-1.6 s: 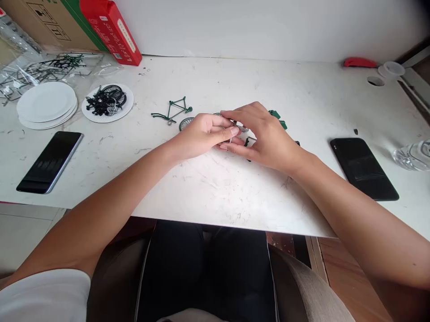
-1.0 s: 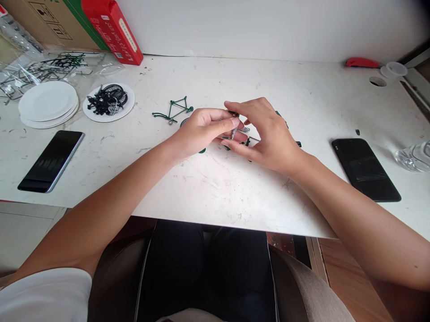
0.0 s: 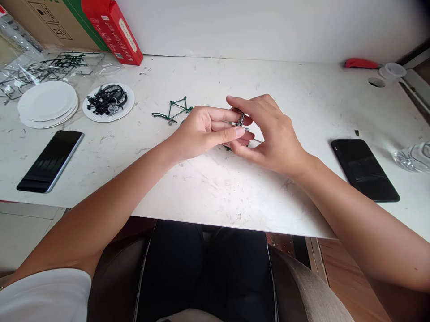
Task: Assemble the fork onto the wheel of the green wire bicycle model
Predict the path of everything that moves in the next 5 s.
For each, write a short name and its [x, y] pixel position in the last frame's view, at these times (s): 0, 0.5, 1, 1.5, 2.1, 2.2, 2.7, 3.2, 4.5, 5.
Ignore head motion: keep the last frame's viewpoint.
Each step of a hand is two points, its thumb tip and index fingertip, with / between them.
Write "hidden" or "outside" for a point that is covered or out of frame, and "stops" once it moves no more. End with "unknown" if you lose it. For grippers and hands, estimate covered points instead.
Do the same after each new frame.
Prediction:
silver model bicycle handlebar assembly: [241, 121] [239, 117] [238, 124] [237, 124] [225, 101] [217, 94] [207, 88] [208, 86] [220, 101] [228, 116]
left hand: [247, 136]/[252, 127] [247, 133]/[244, 132] [243, 135]/[243, 135] [241, 135]/[244, 134] [231, 109]/[233, 111] [224, 99]/[226, 105] [212, 96]/[214, 98] [211, 95]/[213, 101] [229, 104]/[225, 112] [236, 112]/[238, 121]
right hand: [226, 137]/[218, 106] [237, 126]/[222, 106] [245, 118]/[224, 113] [245, 119]/[223, 116] [238, 121]/[235, 113] [229, 132]/[226, 133] [237, 135]/[226, 138] [226, 145]/[225, 146] [229, 139]/[229, 142] [239, 117]/[235, 122]

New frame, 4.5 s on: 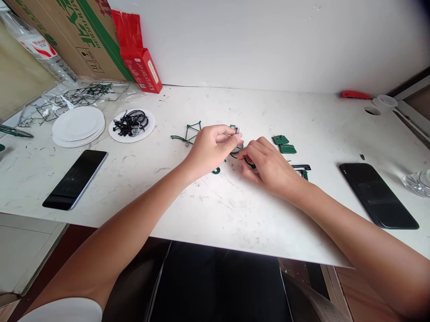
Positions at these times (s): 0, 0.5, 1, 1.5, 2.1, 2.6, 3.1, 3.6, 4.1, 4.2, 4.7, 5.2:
silver model bicycle handlebar assembly: [236, 131] [244, 144] [245, 145] [248, 147] [249, 154] [251, 155] [247, 147] [243, 142] [244, 145] stops
left hand: [245, 134]/[240, 139] [251, 140]/[252, 147] [253, 138]/[256, 147] [255, 151]/[258, 151] [251, 158]/[254, 163] [258, 159]/[260, 158] [255, 152]/[256, 152] [249, 147]/[253, 149] [251, 153]/[252, 148] [252, 152]/[253, 148] [250, 153]/[252, 147] [247, 155]/[250, 147]
right hand: [242, 162]/[243, 165] [254, 145]/[250, 149] [257, 143]/[251, 148] [259, 144]/[251, 147] [254, 147]/[247, 149] [257, 144]/[249, 147] [256, 146]/[249, 147] [257, 145]/[248, 146] [254, 146]/[249, 149] [254, 145]/[251, 150] [254, 147]/[249, 148] [252, 150]/[251, 153]

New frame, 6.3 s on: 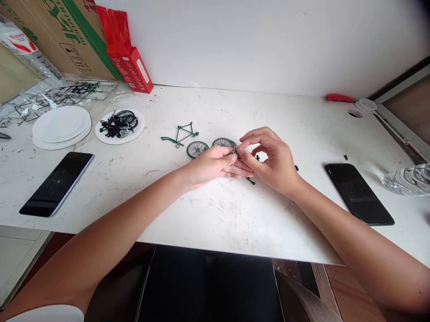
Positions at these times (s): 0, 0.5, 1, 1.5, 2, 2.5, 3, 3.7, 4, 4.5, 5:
silver model bicycle handlebar assembly: [234, 155] [235, 157] [235, 158] [236, 156] [235, 159] [237, 162] [237, 163] [234, 154] [233, 153] [235, 152] [235, 150]
left hand: [241, 153]/[250, 160] [241, 157]/[248, 164] [239, 158]/[249, 162] [240, 160]/[249, 162] [243, 161]/[247, 170] [246, 164]/[249, 173] [244, 155]/[248, 171] [235, 146]/[243, 157] [235, 148]/[243, 157] [237, 147]/[243, 158] [241, 148]/[244, 160]

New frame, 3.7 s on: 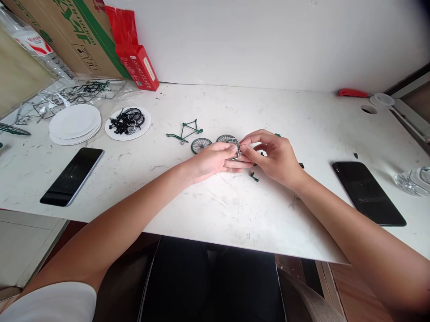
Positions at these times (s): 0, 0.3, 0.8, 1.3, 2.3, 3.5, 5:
left hand: [239, 144]/[247, 154] [239, 145]/[247, 154] [241, 144]/[247, 156] [245, 145]/[248, 157] [254, 144]/[241, 159] [254, 145]/[241, 162] [256, 146]/[241, 163]

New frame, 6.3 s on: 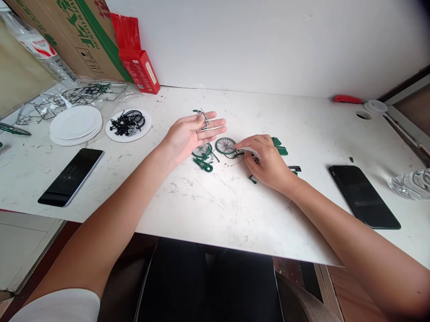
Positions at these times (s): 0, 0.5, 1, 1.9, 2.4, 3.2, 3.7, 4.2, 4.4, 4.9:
silver model bicycle handlebar assembly: [204, 119] [203, 121] [204, 122] [225, 137] [235, 149] [231, 142] [232, 143] stops
small black screwdriver: hidden hidden [271, 140] [264, 136] [264, 140] [255, 148] [254, 152] [255, 152] [255, 153] [250, 152]
left hand: [209, 115]/[217, 116] [206, 117]/[215, 118] [208, 119]/[217, 120] [231, 133]/[238, 139] [244, 146]/[248, 154] [233, 139]/[241, 142] [237, 143]/[243, 146] stops
right hand: [248, 154]/[233, 149] [271, 135]/[256, 133] [268, 139]/[276, 150] [262, 135]/[256, 131] [258, 138]/[260, 140] [240, 144]/[241, 153] [236, 149]/[240, 161] [236, 151]/[237, 158] [235, 150]/[237, 160] [244, 140]/[245, 161]

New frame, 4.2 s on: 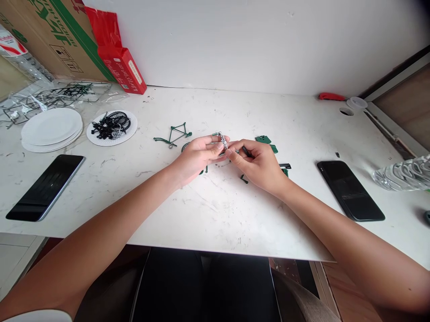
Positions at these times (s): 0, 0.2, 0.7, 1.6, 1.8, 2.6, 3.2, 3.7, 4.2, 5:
silver model bicycle handlebar assembly: [223, 142] [222, 143] [223, 144] [227, 148] [228, 148] [226, 152] [226, 152] [227, 153] [227, 153] [223, 148]
small black screwdriver: [245, 151] [244, 152] [239, 151] [252, 138] [252, 138] [247, 142] [246, 146] [246, 145] [250, 148] [246, 143]
left hand: [228, 143]/[232, 145] [227, 144]/[232, 145] [226, 142]/[229, 144] [232, 146]/[238, 148] [232, 146]/[238, 150] [232, 150]/[236, 153] [229, 151]/[235, 153] [232, 151]/[235, 153] [233, 152]/[234, 154] [227, 147]/[229, 148]
right hand: [225, 151]/[227, 158] [224, 150]/[227, 160] [232, 139]/[235, 161] [252, 137]/[245, 138] [251, 136]/[244, 139] [240, 144]/[240, 147] [242, 140]/[235, 149] [235, 146]/[236, 150] [234, 145]/[252, 158] [233, 147]/[245, 149]

